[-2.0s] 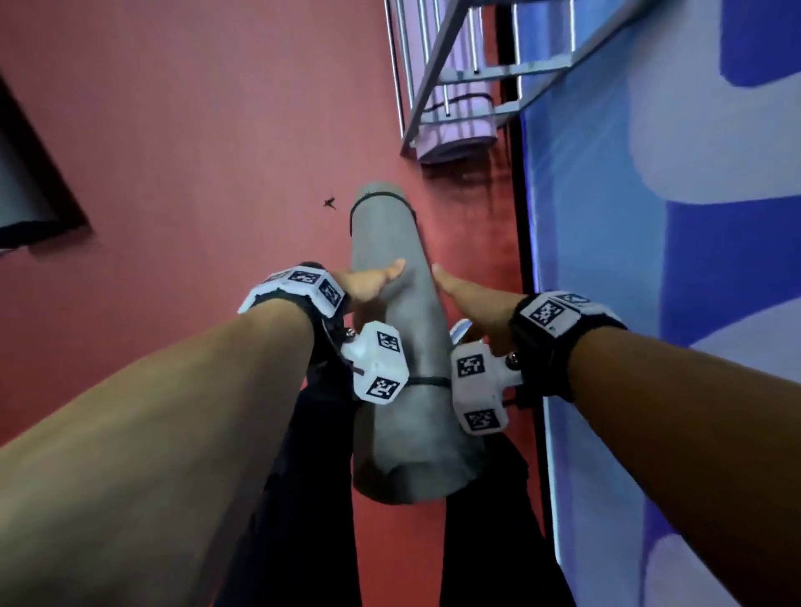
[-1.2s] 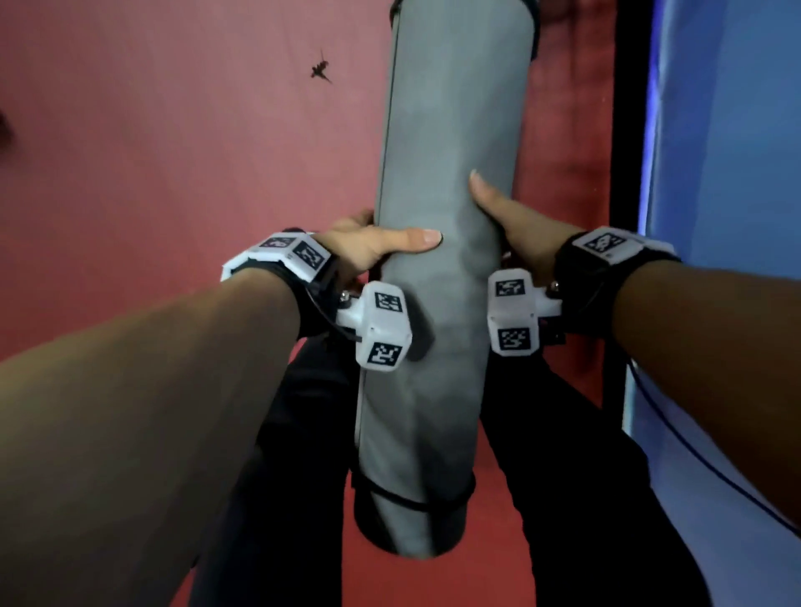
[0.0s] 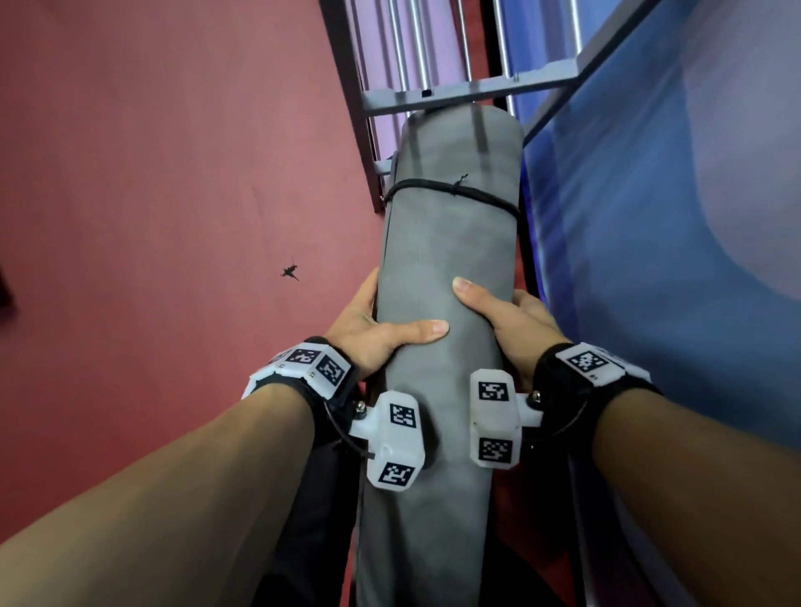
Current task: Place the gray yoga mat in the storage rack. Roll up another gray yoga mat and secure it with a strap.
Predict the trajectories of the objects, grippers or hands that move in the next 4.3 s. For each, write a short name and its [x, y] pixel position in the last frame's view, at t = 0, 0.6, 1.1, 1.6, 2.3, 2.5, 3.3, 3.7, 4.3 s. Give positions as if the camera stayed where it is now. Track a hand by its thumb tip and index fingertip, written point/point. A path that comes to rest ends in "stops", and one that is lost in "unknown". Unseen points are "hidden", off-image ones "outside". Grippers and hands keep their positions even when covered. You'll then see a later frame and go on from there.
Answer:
strapped gray yoga mat roll: [438, 357] [432, 328] [425, 268] [455, 189] [442, 72] [444, 46] outside outside outside
left hand: [441, 331]/[417, 268] [441, 315]/[412, 251] [431, 226]/[384, 216] [469, 275]/[405, 239] [458, 251]/[440, 233] [460, 192]/[430, 186] [437, 155]/[415, 180] [433, 125]/[415, 161] outside
right hand: [457, 285]/[473, 295] [455, 167]/[475, 192] [428, 140]/[490, 136] [451, 132]/[498, 131] [461, 127]/[489, 136] [478, 170]/[501, 190] [465, 125]/[489, 143] [483, 97]/[476, 150] outside/[11, 131]

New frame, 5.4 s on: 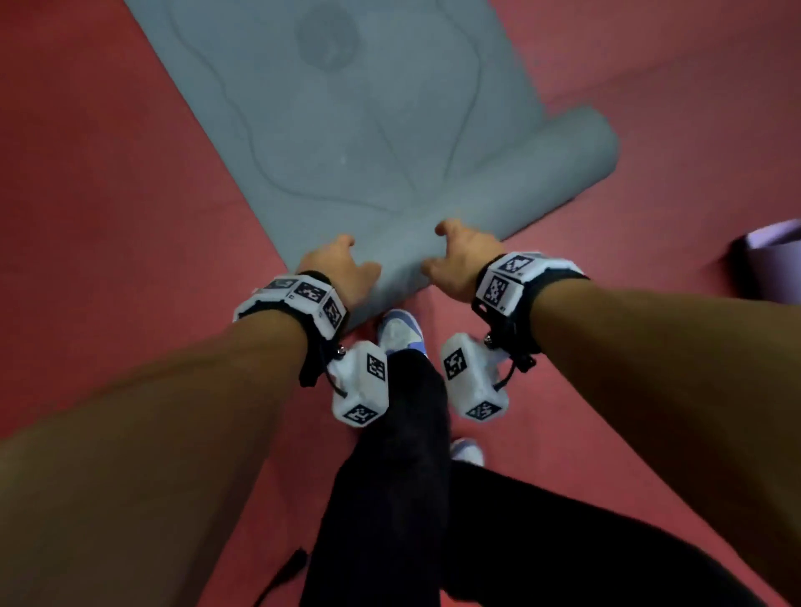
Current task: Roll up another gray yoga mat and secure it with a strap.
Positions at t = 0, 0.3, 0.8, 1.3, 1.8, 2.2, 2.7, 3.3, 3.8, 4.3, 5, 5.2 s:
gray yoga mat with alignment lines: [363, 100] [390, 156] [424, 221] [449, 265] [425, 238] [420, 225] [406, 202] [401, 195] [405, 214] stops
left hand: [377, 259]/[351, 239] [406, 293]/[346, 246] [469, 366]/[420, 344] [495, 389]/[468, 354] [504, 362]/[468, 325] [493, 374]/[474, 348] [496, 373]/[475, 340] [487, 376]/[482, 350] [479, 400]/[480, 370] [487, 406]/[487, 383] [481, 391]/[468, 358] [482, 386]/[466, 351]
right hand: [423, 259]/[440, 229] [415, 283]/[422, 215] [513, 342]/[494, 307] [515, 356]/[505, 336] [488, 325]/[489, 309] [515, 375]/[503, 332] [516, 365]/[502, 320] [523, 352]/[502, 323] [545, 378]/[520, 364] [532, 381]/[498, 351] [525, 378]/[497, 337] [522, 369]/[491, 334]

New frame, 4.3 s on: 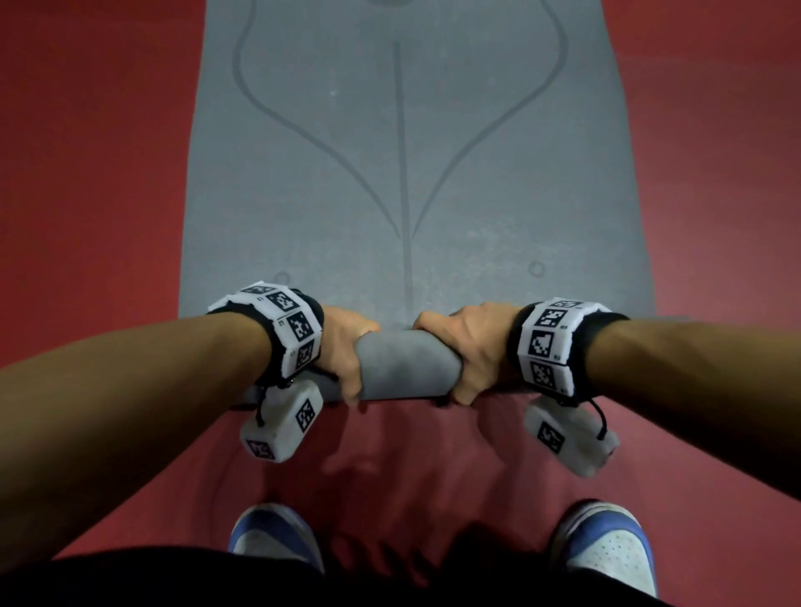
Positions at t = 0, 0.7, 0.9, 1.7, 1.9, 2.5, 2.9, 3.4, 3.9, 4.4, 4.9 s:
gray yoga mat with alignment lines: [411, 194] [405, 203] [405, 199] [405, 176] [407, 183] [391, 98] [394, 71] [415, 0] outside outside outside
left hand: [354, 416]/[377, 381] [361, 390]/[372, 334] [366, 380]/[375, 324] [386, 301]/[383, 241] [393, 285]/[378, 239] [396, 245]/[393, 205] [399, 166]/[399, 138] [379, 131]/[388, 109] [391, 117]/[384, 86] [378, 120]/[374, 80] [377, 131]/[360, 81]
right hand: [452, 409]/[421, 340] [442, 398]/[431, 319] [445, 385]/[425, 313] [407, 299]/[415, 240] [415, 325]/[408, 235] [416, 204]/[437, 175] [410, 232]/[431, 132] [400, 135]/[418, 66] [415, 134]/[415, 78] [417, 121]/[402, 78] [422, 122]/[392, 73]

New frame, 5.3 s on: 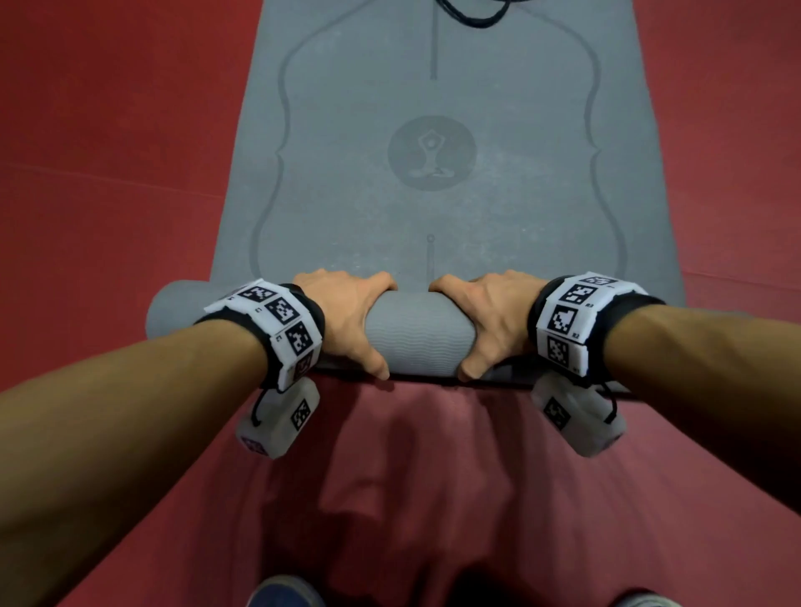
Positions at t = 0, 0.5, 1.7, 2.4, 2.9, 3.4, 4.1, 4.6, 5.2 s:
gray yoga mat with alignment lines: [438, 207] [441, 225] [436, 232] [432, 273] [433, 286] [430, 256] [434, 244] [429, 307] [426, 292]
pair of black loop straps: [476, 15] [476, 15] [476, 15] [476, 15] [476, 15] [476, 15] [476, 15] [476, 15] [490, 230]
left hand: [397, 381]/[392, 303] [391, 407]/[388, 365] [433, 380]/[422, 301] [421, 431]/[419, 375] [431, 453]/[438, 366] [428, 335]/[417, 307] [413, 377]/[421, 293] [403, 424]/[416, 370] [451, 412]/[441, 335]
right hand: [458, 382]/[434, 305] [461, 421]/[445, 367] [455, 371]/[450, 304] [451, 423]/[443, 374] [465, 445]/[459, 407] [439, 370]/[456, 328] [453, 381]/[458, 299] [457, 432]/[447, 374] [489, 285]/[481, 261]

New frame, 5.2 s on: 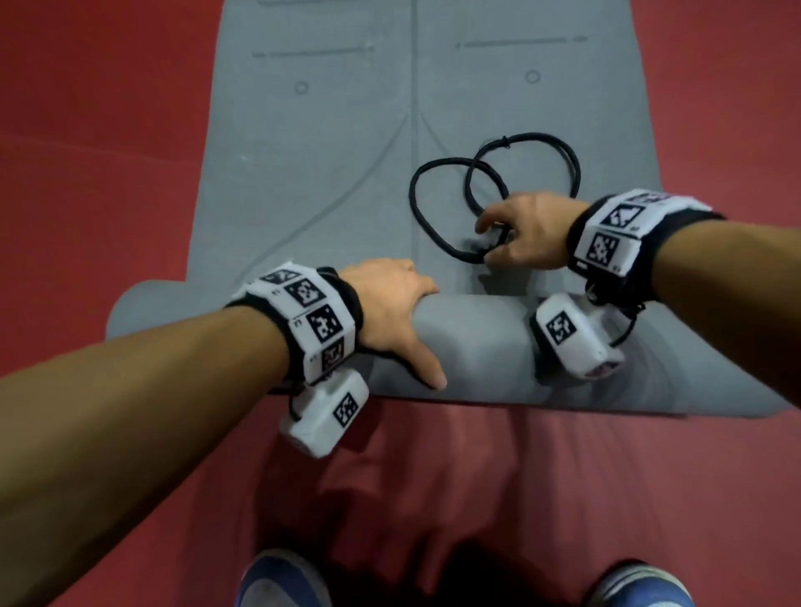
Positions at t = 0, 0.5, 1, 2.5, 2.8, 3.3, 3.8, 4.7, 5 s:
gray yoga mat with alignment lines: [423, 263] [424, 253] [422, 254] [425, 224] [428, 221] [419, 289] [415, 236] [404, 209] [395, 239]
pair of black loop straps: [491, 194] [488, 213] [499, 223] [443, 531] stops
left hand: [448, 384]/[439, 309] [452, 363]/[444, 293] [450, 376]/[448, 293] [459, 322]/[397, 272] [398, 361]/[437, 236] [384, 423]/[410, 358] [432, 247]/[415, 243] [422, 357]/[408, 266] [398, 365]/[420, 280]
right hand: [488, 257]/[481, 233] [506, 270]/[513, 242] [527, 285]/[510, 265] [459, 317]/[446, 251] [461, 352]/[451, 237] [476, 411]/[454, 367] [426, 362]/[431, 267] [475, 346]/[452, 271] [452, 354]/[443, 311]

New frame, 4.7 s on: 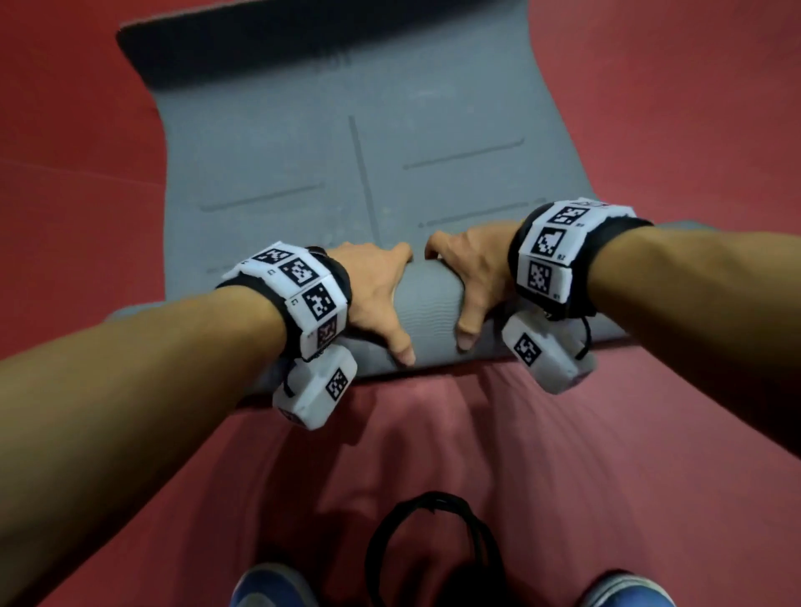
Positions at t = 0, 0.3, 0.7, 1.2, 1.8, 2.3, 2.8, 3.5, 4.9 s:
gray yoga mat with alignment lines: [394, 232] [386, 258] [380, 230] [380, 229] [385, 235] [386, 244] [366, 250] [338, 253] [377, 227]
left hand: [411, 368]/[398, 284] [388, 375]/[409, 297] [423, 352]/[409, 256] [431, 345]/[425, 237] [472, 363]/[478, 244] [488, 374]/[485, 246] [464, 376]/[444, 251] [440, 369]/[451, 241] [480, 329]/[490, 221]
right hand: [460, 357]/[439, 289] [438, 365]/[431, 326] [436, 229]/[457, 232] [586, 226]/[631, 250] [647, 221]/[703, 263] [626, 234]/[678, 255] [606, 224]/[648, 266] [570, 249]/[583, 277] [639, 258]/[611, 272]

